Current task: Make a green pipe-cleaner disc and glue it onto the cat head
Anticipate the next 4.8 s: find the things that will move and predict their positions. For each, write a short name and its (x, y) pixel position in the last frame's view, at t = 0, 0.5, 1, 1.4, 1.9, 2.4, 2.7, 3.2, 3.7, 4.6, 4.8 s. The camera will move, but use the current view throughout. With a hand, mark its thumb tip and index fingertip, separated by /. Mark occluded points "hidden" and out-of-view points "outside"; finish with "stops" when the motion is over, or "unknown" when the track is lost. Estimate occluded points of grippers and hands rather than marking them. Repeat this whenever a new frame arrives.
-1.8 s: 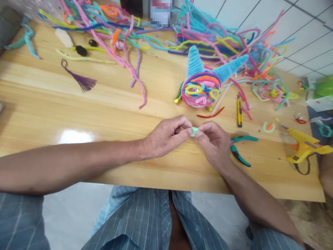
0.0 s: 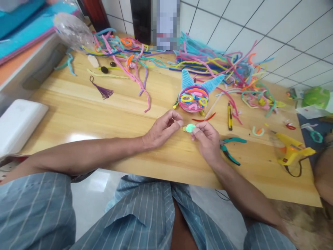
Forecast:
left hand: (184, 122)/(180, 122) (189, 124)/(183, 127) (182, 119)/(182, 123) (180, 120)/(182, 121) (184, 129)/(184, 126) (184, 128)/(183, 129) (184, 128)/(183, 129) (184, 128)/(183, 129) (185, 128)/(184, 129) stops
right hand: (192, 126)/(194, 130) (190, 128)/(192, 132) (190, 127)/(192, 130) stops

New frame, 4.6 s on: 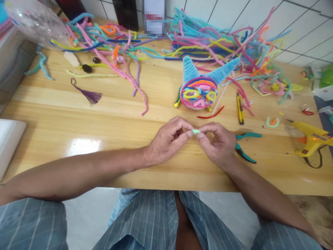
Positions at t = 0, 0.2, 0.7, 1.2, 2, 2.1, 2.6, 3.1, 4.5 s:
green pipe-cleaner disc: (196, 131) (196, 131) (198, 137) stops
right hand: (197, 132)/(198, 134) (197, 132)/(198, 134) (200, 132)/(196, 131) (198, 135)/(197, 136) (206, 129)/(204, 129) (207, 129)/(205, 128) (203, 129)/(196, 127) (203, 131)/(198, 134) (201, 133)/(198, 131)

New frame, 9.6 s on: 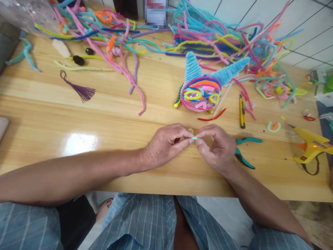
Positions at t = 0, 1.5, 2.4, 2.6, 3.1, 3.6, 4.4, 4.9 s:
left hand: (195, 141)/(195, 141) (193, 141)/(193, 142) (194, 137)/(190, 136) (194, 137)/(190, 139) (194, 136)/(189, 135) (194, 138)/(194, 127) (193, 134)/(193, 128) (194, 134)/(192, 127)
right hand: (196, 137)/(196, 140) (196, 139)/(195, 138) (195, 137)/(196, 139) (194, 137)/(195, 139) (195, 136)/(194, 136) (195, 133)/(197, 130) stops

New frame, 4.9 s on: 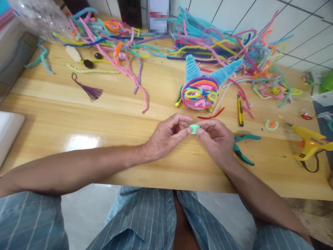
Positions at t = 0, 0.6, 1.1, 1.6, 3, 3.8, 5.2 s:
clear plastic bag of beads: (42, 19) (42, 19) (42, 19) (42, 19) (42, 19) (42, 19) outside
tangle of pink, blue and yellow pipe cleaners: (110, 46) (110, 46) (110, 46) (110, 46) (123, 43) hidden (128, 51)
left hand: (194, 130)/(192, 123) (194, 126)/(195, 125) (192, 83)/(190, 92) (126, 65)/(131, 41) (98, 54)/(100, 49) unknown

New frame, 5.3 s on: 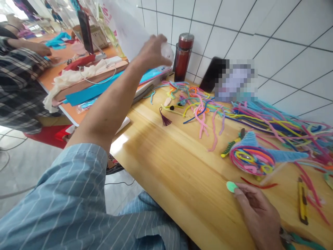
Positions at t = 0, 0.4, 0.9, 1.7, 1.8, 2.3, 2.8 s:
clear plastic bag of beads: (165, 53) (167, 75) (166, 81) stops
tangle of pink, blue and yellow pipe cleaners: (197, 105) (197, 105) (198, 106) (208, 117) (209, 118) (208, 118) (216, 125)
left hand: (174, 66)/(168, 43) (176, 90)/(171, 70) (185, 101)/(191, 95) (201, 119)/(207, 108) (202, 120)/(206, 113) (199, 114)/(199, 115) (205, 119)/(205, 122)

